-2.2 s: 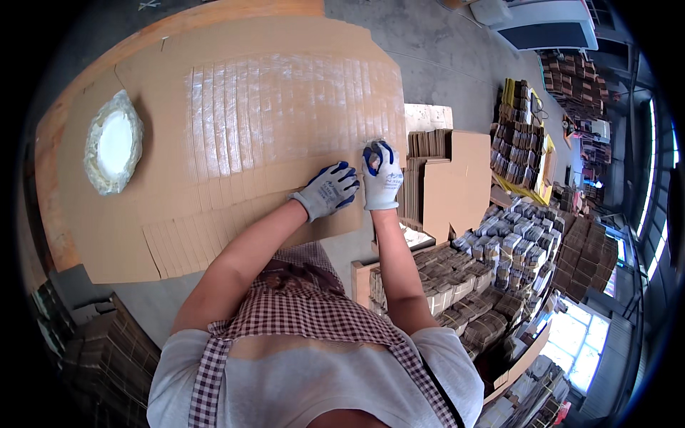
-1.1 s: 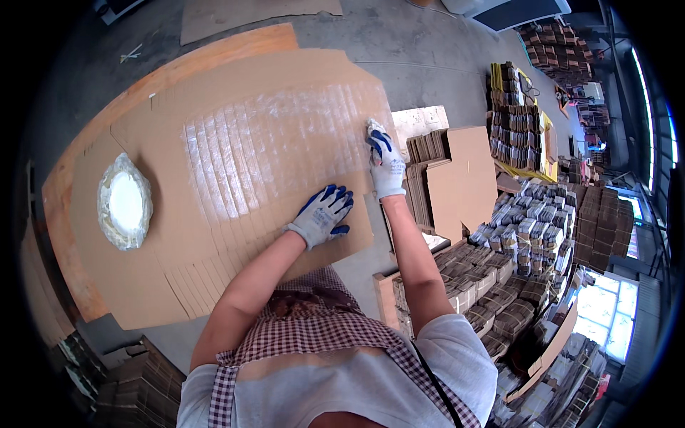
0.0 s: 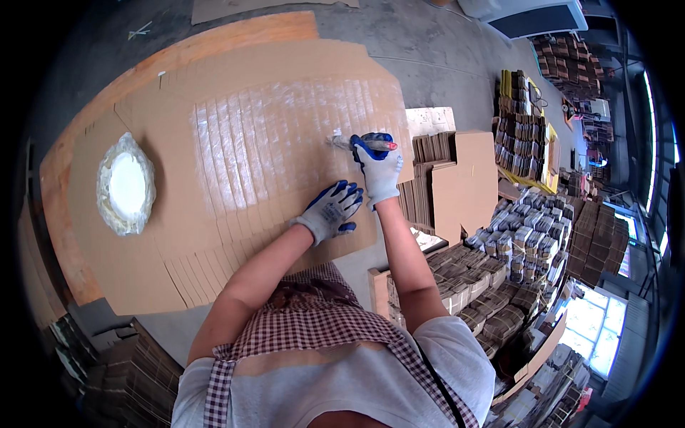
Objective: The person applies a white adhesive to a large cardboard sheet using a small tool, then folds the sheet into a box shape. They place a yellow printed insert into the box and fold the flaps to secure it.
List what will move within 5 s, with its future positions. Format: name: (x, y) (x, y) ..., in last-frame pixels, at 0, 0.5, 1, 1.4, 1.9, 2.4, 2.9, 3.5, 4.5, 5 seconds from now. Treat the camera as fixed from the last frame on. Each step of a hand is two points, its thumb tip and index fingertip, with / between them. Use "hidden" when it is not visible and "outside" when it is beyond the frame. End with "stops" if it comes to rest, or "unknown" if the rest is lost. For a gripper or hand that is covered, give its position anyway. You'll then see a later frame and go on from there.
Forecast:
glue brush: (360, 143) (360, 142) (326, 154) (323, 157) (393, 115) (322, 149) (327, 151) (273, 145) (292, 167) (298, 139)
left hand: (354, 228)/(357, 199) (355, 228)/(358, 200) (354, 227)/(355, 199) (357, 223)/(360, 195) (355, 226)/(359, 198) (348, 200)/(363, 190) (361, 223)/(371, 199) (310, 245)/(307, 229) stops
right hand: (356, 143)/(363, 141) (349, 136)/(358, 133) (330, 175)/(323, 157) (332, 183)/(321, 169) (385, 118)/(392, 107) (312, 151)/(319, 140) (316, 152)/(325, 141) (266, 146)/(276, 136) (280, 169)/(290, 157) (292, 141)/(302, 131)

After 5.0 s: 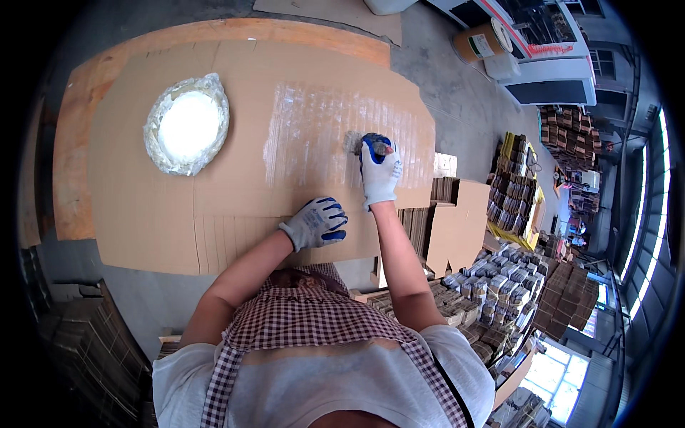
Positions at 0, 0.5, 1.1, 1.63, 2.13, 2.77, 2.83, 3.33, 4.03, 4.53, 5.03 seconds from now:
glue brush: (369, 146) (332, 105) (227, 96) (190, 114) (174, 112) (129, 191) (118, 206) (152, 194) (120, 210) (120, 210) hidden
plastic-lined glue bowl: (187, 125) (187, 125) (197, 123) (172, 171) (191, 179) (169, 237) (154, 251) (183, 238) (143, 258) (143, 258) hidden
left hand: (344, 236)/(343, 222) (347, 248)/(352, 228) (143, 125)/(162, 118) (124, 224)/(139, 209) (145, 254)/(169, 222) (144, 323)/(144, 290) (141, 319)/(145, 289) (156, 291)/(174, 277) (185, 306)/(195, 300) (51, 198)/(58, 201) (152, 11)/(162, 6)
right hand: (365, 145)/(373, 140) (351, 106)/(349, 98) (252, 88)/(244, 85) (221, 82)/(205, 87) (179, 74)/(170, 90) (108, 179)/(109, 192) (113, 182)/(114, 194) (155, 178)/(153, 183) (185, 155)/(192, 169) (203, 141)/(201, 153) (288, 111)/(281, 118)

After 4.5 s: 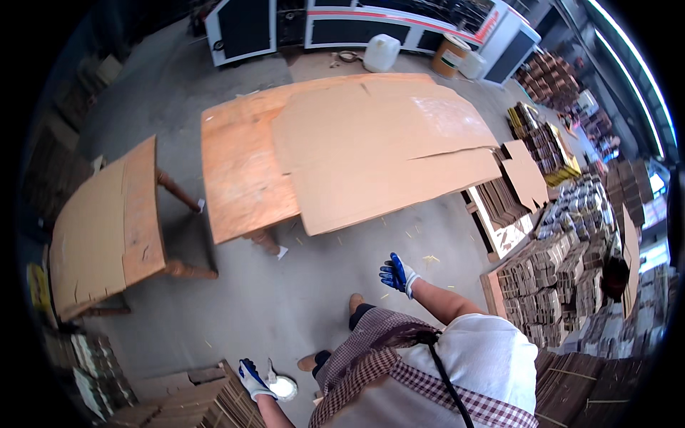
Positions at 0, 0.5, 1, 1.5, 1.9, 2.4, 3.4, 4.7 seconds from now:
stack of glued cardboard sheets: (380, 144) (380, 144) (405, 151) (414, 144) (415, 146) (414, 146) (418, 146) (435, 141)
left hand: (243, 360)/(248, 359) (330, 191)/(322, 183) (363, 107)/(353, 95) (380, 133)/(382, 123) (378, 134)/(381, 123) (376, 134)/(379, 123) (374, 136)/(376, 124) (394, 143)/(392, 131)
right hand: (392, 254)/(384, 263) (437, 213)/(425, 218) (449, 208)/(435, 209) (460, 210)/(446, 204) (453, 213)/(443, 209) (456, 210)/(445, 207) (464, 204)/(454, 201) (480, 184)/(472, 182)

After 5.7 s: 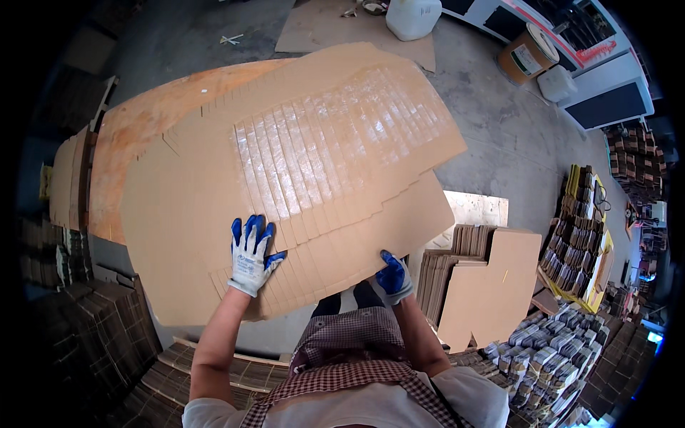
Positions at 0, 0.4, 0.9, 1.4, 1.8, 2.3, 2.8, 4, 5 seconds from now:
stack of glued cardboard sheets: (289, 187) (290, 167) (284, 124) (266, 133) (248, 162) (232, 185) (216, 208) (180, 229) (156, 205)
die-cut cardboard sheet: hidden hidden hidden hidden hidden hidden (234, 217) (114, 206) (118, 200)
right hand: (384, 254)/(383, 238) (399, 214)/(395, 203) (393, 141)/(386, 134) (375, 108)/(368, 105) (395, 134)/(398, 130) (316, 212)/(318, 197) (277, 241)/(280, 221) (197, 234)/(207, 211) (225, 226)/(242, 220)

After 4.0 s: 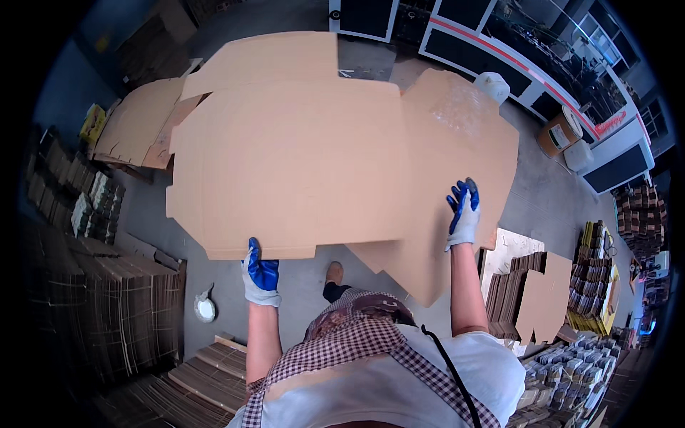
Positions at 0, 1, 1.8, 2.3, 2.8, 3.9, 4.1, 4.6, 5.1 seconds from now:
stack of glued cardboard sheets: (449, 182) (429, 177) (424, 179) (427, 185) (427, 181) (460, 151) stops
die-cut cardboard sheet: (287, 150) (273, 140) stops
die-cut cardboard sheet: (137, 120) (137, 120) (137, 120) (137, 120) (137, 120) (137, 120) (137, 120) (146, 131) (150, 129)
left hand: (257, 244)/(258, 229) (341, 156)/(343, 148) (353, 147)/(340, 138) (361, 153)/(344, 146) (233, 203)/(211, 204) (162, 172)/(151, 167) (159, 163)/(149, 158) (150, 170)/(148, 181) (154, 171)/(158, 174)
right hand: (457, 190)/(457, 180) (439, 201)/(447, 201) (497, 201)/(504, 211) (497, 200)/(506, 208) (392, 206)/(386, 209) (393, 192)/(406, 188) (356, 168)/(368, 163) (242, 147)/(250, 142) (230, 168)/(239, 163)

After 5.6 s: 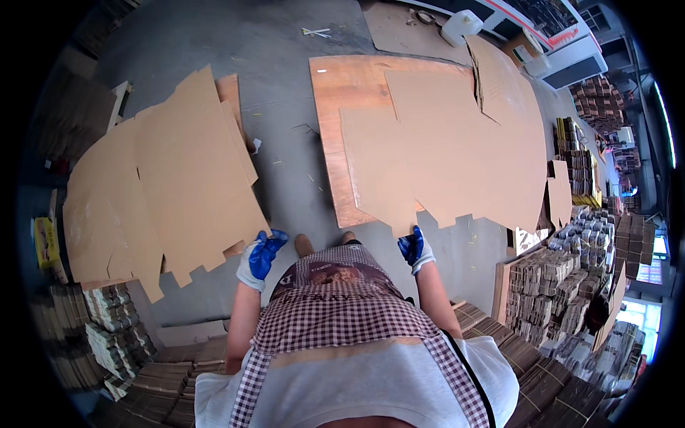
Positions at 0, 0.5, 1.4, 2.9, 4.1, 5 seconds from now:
die-cut cardboard sheet: (198, 177) (259, 175) (279, 152) (274, 152) (275, 154) (269, 183)
left hand: (264, 239)/(274, 236) (334, 274)/(345, 277) (343, 167)/(344, 143) (342, 163)/(342, 140) (341, 163)/(342, 140) (344, 158)/(341, 135)
right hand: (412, 227)/(401, 233) (340, 243)/(329, 234) (351, 261)/(344, 252) (349, 268)/(344, 262) (351, 269)/(343, 262) (343, 254)/(336, 247)

